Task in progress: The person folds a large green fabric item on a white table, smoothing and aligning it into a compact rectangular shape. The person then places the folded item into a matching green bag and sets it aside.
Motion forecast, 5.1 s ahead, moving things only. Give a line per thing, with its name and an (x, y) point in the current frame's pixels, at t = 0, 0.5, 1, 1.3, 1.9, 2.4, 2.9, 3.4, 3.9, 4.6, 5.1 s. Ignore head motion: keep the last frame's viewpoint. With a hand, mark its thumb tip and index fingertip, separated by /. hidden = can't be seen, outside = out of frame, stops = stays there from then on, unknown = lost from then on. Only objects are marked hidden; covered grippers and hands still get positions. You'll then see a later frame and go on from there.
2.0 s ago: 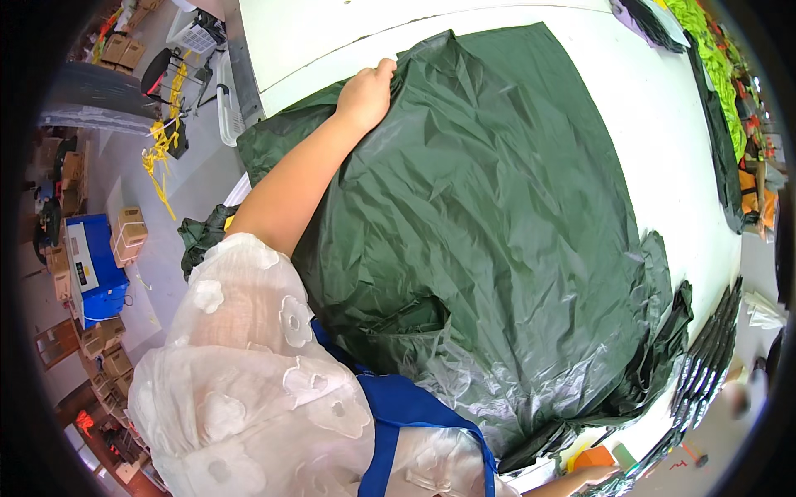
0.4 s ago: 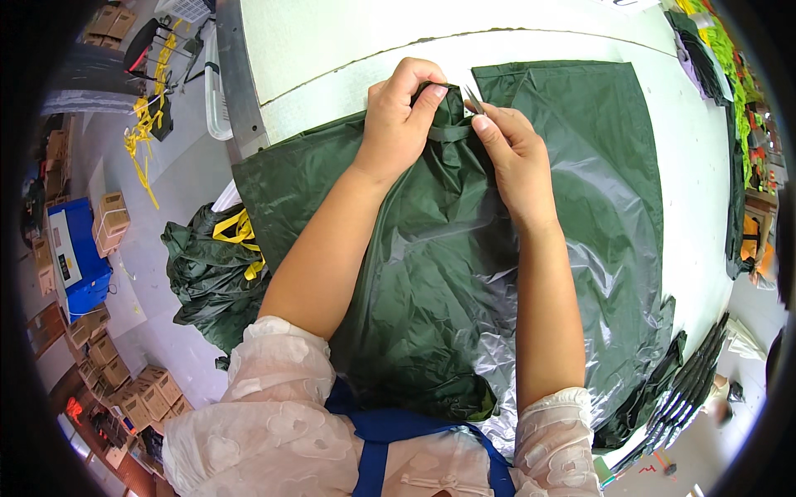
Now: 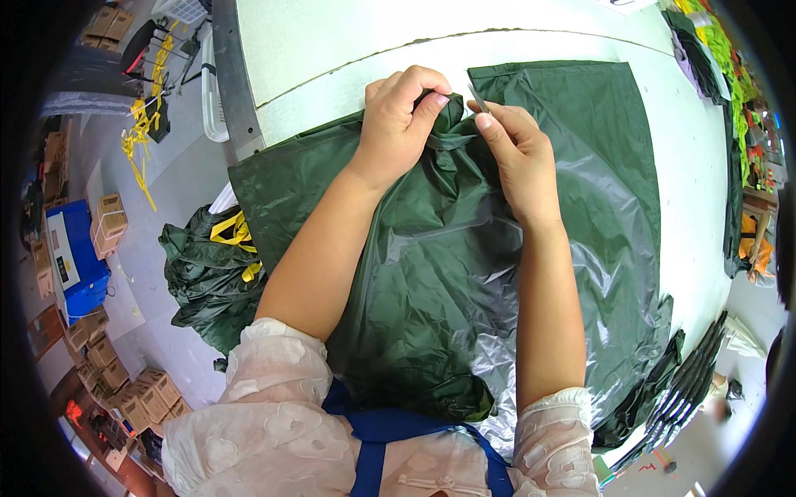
large dark green raincoat: (466, 255) (464, 252) (463, 247) (463, 245) (459, 254) (457, 258) (514, 259) (527, 272) (524, 336) (528, 397) (544, 454)
small thread snips: (480, 102) (477, 110) (529, 85) (484, 69) (524, 84) (504, 116) hidden hidden hidden (499, 489) (499, 489)
left hand: (443, 92)/(439, 88) (438, 92)/(442, 88) (432, 84)/(438, 64) (461, 112)/(465, 96) (485, 117)/(475, 104) (481, 119)/(472, 113) (476, 132)/(462, 121) (437, 78)/(420, 63) (427, 205)/(442, 155) (433, 380)/(461, 368) (534, 491)/(558, 480)
right hand: (476, 120)/(476, 109) (470, 126)/(480, 97) (517, 92)/(530, 76) (491, 81)/(491, 70) (512, 101)/(520, 75) (512, 132)/(519, 107) (611, 352)/(621, 341) (582, 361)/(599, 353) (553, 419)/(565, 411) (524, 457)/(545, 461) (529, 486)/(540, 479)

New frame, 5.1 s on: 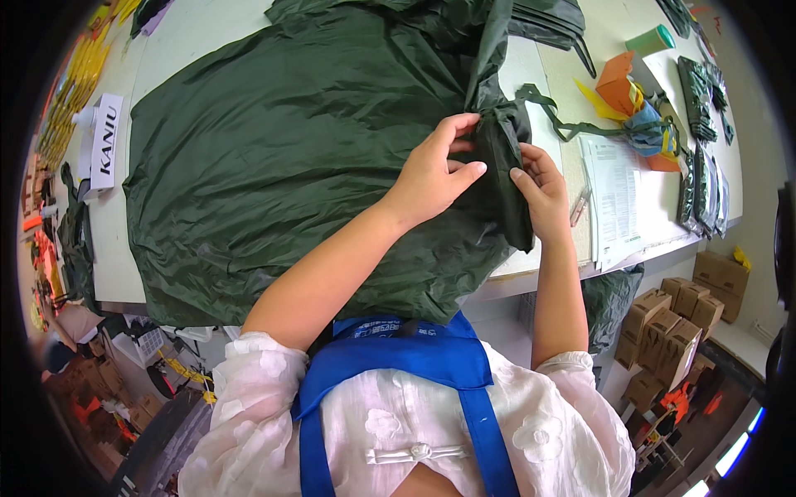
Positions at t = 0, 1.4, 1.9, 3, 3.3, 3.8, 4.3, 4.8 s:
large dark green raincoat: (330, 168) (287, 201) (288, 200) (282, 168) (327, 156) (369, 152) (292, 180) (258, 205)
left hand: (483, 170)/(479, 116) (210, 256)/(212, 255) (203, 307)/(190, 319) (265, 218)/(252, 188) (271, 231)/(257, 204) unknown
right hand: (510, 171)/(515, 146) (373, 282)/(360, 252) (423, 291)/(413, 259) (437, 117)/(446, 95) (553, 190)/(566, 165) (596, 202)/(588, 186) (491, 161)/(497, 156) (407, 161)/(410, 134)

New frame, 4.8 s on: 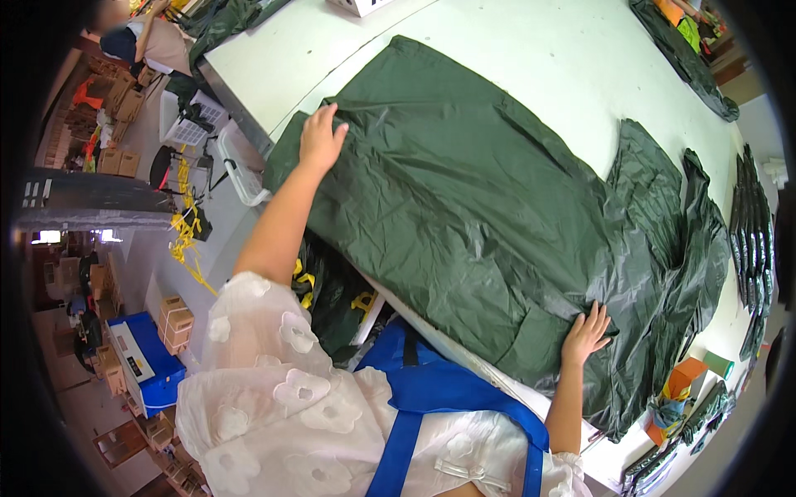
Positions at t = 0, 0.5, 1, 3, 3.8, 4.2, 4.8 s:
large dark green raincoat: (498, 236) (501, 211) (507, 236) (593, 289) (536, 263) (561, 264) (568, 270)
left hand: (346, 126)/(336, 106) (396, 50)/(391, 41) (494, 78)/(493, 53) (611, 285)/(615, 271) (522, 142)/(497, 115) (542, 250)/(548, 221) (570, 319)/(587, 284)
right hand: (581, 317)/(597, 305) (578, 329)/(595, 318) (572, 327)/(591, 313) (639, 370)/(653, 351) (627, 347)/(631, 344) (598, 254)/(604, 233) (645, 350)/(640, 320)

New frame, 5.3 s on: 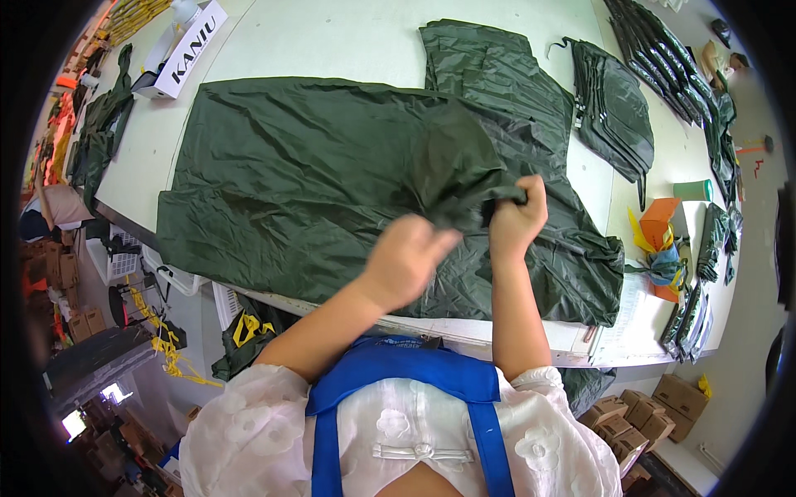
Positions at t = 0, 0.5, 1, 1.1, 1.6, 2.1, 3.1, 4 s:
large dark green raincoat: (392, 199) (394, 198) (369, 192) (369, 189) (360, 183) (364, 176) (348, 184) (371, 170)
left hand: (436, 246)/(446, 237) (297, 143)/(301, 132) (306, 151)/(304, 145) (290, 145)/(295, 140) (310, 117)/(303, 114) (315, 84)/(308, 88) (289, 175)/(287, 153) (352, 102)/(347, 87)
right hand: (496, 198)/(500, 192) (526, 185)/(540, 163) (553, 137)/(544, 128) (560, 131)/(555, 126) (548, 135)/(546, 131) (550, 134)/(548, 132) (480, 220)/(480, 208) (525, 138)/(520, 116)

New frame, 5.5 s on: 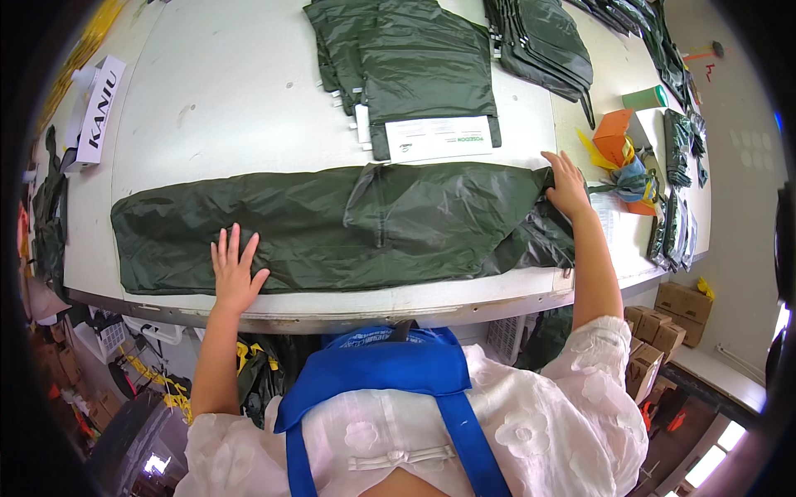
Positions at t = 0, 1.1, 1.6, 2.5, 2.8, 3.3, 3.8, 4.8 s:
large dark green raincoat: (354, 230) (342, 227) (311, 226) (212, 225) (199, 232) (186, 246) (183, 255) (203, 251)
left hand: (264, 270)/(255, 236) (343, 154)/(349, 151) (303, 235)/(288, 199) (141, 270)/(126, 272) (143, 261)/(135, 262) (136, 250)/(130, 244) (154, 266)/(144, 253) (191, 266)/(170, 258)
right hand: (558, 186)/(546, 159) (461, 164)/(468, 153) (372, 185)/(370, 163) (192, 264)/(169, 247) (155, 267)/(145, 257) (148, 251)/(133, 238) (136, 214)/(128, 223) (156, 236)/(156, 240)

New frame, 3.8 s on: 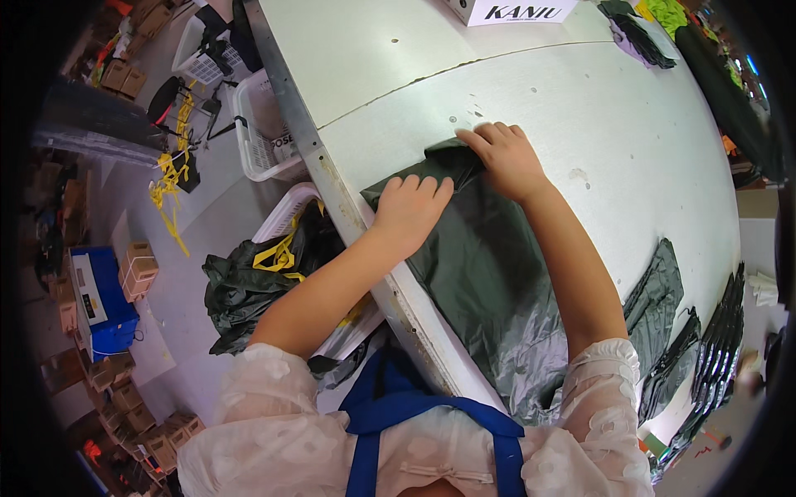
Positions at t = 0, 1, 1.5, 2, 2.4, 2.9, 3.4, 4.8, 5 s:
large dark green raincoat: (479, 267) (470, 270) (520, 328) (582, 413) (560, 424) (551, 422) (543, 417) (541, 413) (537, 414)
left hand: (428, 206)/(440, 186) (442, 256)/(440, 222) (528, 383)/(542, 353) (538, 369)/(555, 338) (521, 372)/(540, 342) (498, 385)/(518, 362) (501, 385)/(513, 359) (466, 386)/(481, 368) (460, 386)/(469, 367)
right hand: (484, 156)/(466, 142) (442, 176)/(430, 171) (525, 240)/(520, 239) (606, 469)/(610, 473) (569, 478)/(573, 479) (563, 476)/(569, 469) (574, 459)/(567, 460) (519, 485)/(533, 482) (519, 488)/(529, 485)

